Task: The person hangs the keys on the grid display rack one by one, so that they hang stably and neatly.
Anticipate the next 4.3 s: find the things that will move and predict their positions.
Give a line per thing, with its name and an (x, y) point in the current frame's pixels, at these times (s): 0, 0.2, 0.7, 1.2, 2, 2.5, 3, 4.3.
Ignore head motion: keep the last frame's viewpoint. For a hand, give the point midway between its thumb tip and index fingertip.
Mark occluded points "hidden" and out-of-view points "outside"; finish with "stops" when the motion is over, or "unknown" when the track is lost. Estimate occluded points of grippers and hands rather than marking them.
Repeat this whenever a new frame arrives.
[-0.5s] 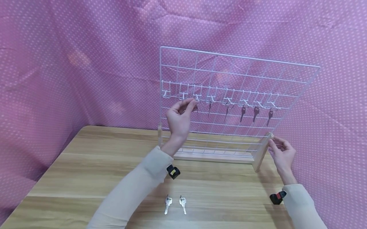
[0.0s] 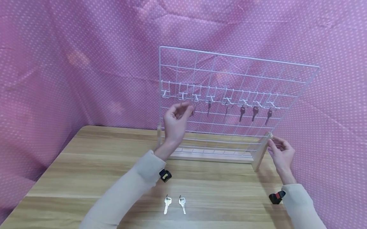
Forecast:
silver key with ring: (167, 204) (167, 204) (167, 204) (167, 204) (168, 205) (168, 205) (166, 190) (179, 135)
left hand: (189, 106) (187, 121) (180, 159) (169, 183) (166, 198) (164, 198) (164, 185) (175, 126)

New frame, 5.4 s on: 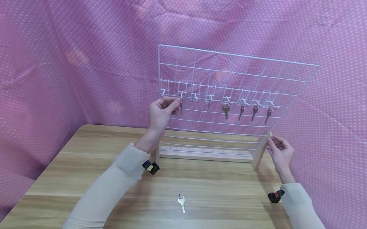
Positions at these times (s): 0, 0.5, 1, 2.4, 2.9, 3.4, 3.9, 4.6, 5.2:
silver key with ring: (182, 203) (182, 203) (182, 203) (181, 203) (182, 203) (176, 192) (167, 163) (160, 126) (160, 103)
left hand: (177, 100) (178, 102) (178, 136) (177, 194) (177, 198) (174, 185) (165, 157) (158, 118) (158, 94)

